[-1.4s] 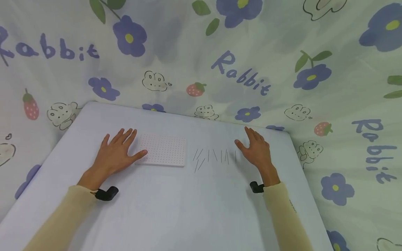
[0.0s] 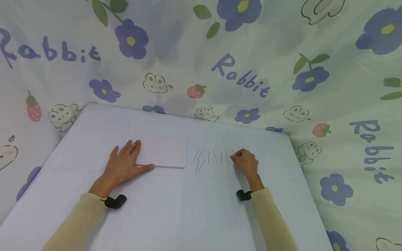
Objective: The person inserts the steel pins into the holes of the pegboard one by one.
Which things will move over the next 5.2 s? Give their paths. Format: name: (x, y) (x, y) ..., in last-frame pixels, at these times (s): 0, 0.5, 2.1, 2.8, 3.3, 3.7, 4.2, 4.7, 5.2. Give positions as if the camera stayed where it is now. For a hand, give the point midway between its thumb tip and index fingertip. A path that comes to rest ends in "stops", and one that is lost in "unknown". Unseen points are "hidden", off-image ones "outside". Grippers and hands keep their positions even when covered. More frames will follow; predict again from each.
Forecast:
thin steel pin: (234, 159) (233, 158) (216, 143) (189, 139) (175, 140) (166, 144) stops
right hand: (227, 157) (226, 159) (210, 145) (184, 142) (168, 142) (159, 145) (157, 147) (161, 148) (181, 143)

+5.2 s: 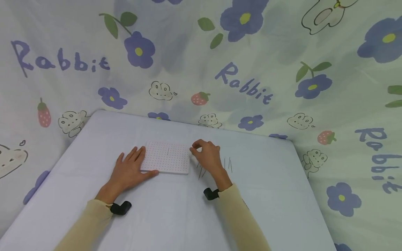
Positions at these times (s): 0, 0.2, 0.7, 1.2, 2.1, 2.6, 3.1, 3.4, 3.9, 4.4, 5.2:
right hand: (185, 148) (196, 148) (218, 153) (224, 158) (225, 165) stops

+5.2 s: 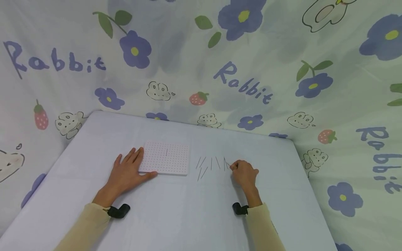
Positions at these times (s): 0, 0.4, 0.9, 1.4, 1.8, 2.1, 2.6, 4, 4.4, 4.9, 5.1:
thin steel pin: (229, 164) (228, 157) (214, 153) (196, 151) (185, 151) (180, 151) (174, 153) (169, 153) stops
right hand: (225, 168) (222, 160) (207, 154) (190, 152) (178, 152) (173, 153) (167, 154) (162, 155) (163, 155) (179, 152) (190, 152)

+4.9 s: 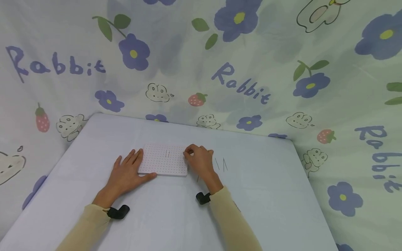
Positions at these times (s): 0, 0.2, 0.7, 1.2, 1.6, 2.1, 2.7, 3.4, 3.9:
thin steel pin: (226, 165) (226, 165) (226, 165) (226, 164) (225, 164) (224, 163) (223, 162) (217, 156) (200, 151)
right hand: (178, 153) (189, 152) (217, 156) (220, 163) (219, 163) (218, 164) (219, 165) (211, 159) (194, 155)

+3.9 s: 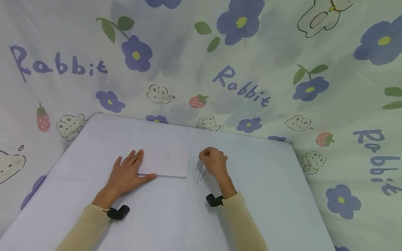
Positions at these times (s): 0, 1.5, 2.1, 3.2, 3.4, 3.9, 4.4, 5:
thin steel pin: (200, 153) (174, 155) stops
right hand: (194, 156) (167, 155) (165, 156) (193, 155) (203, 155) (215, 162) (215, 165) (214, 166)

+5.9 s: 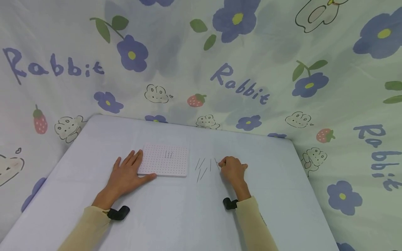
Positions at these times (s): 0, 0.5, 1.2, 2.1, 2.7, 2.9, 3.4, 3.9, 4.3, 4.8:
thin steel pin: (220, 164) (219, 164) (213, 157) (188, 147) (179, 152) (176, 153) (174, 154) stops
right hand: (215, 165) (215, 165) (209, 159) (181, 149) (172, 152) (170, 152) (167, 154) (167, 156) (169, 157) (180, 156)

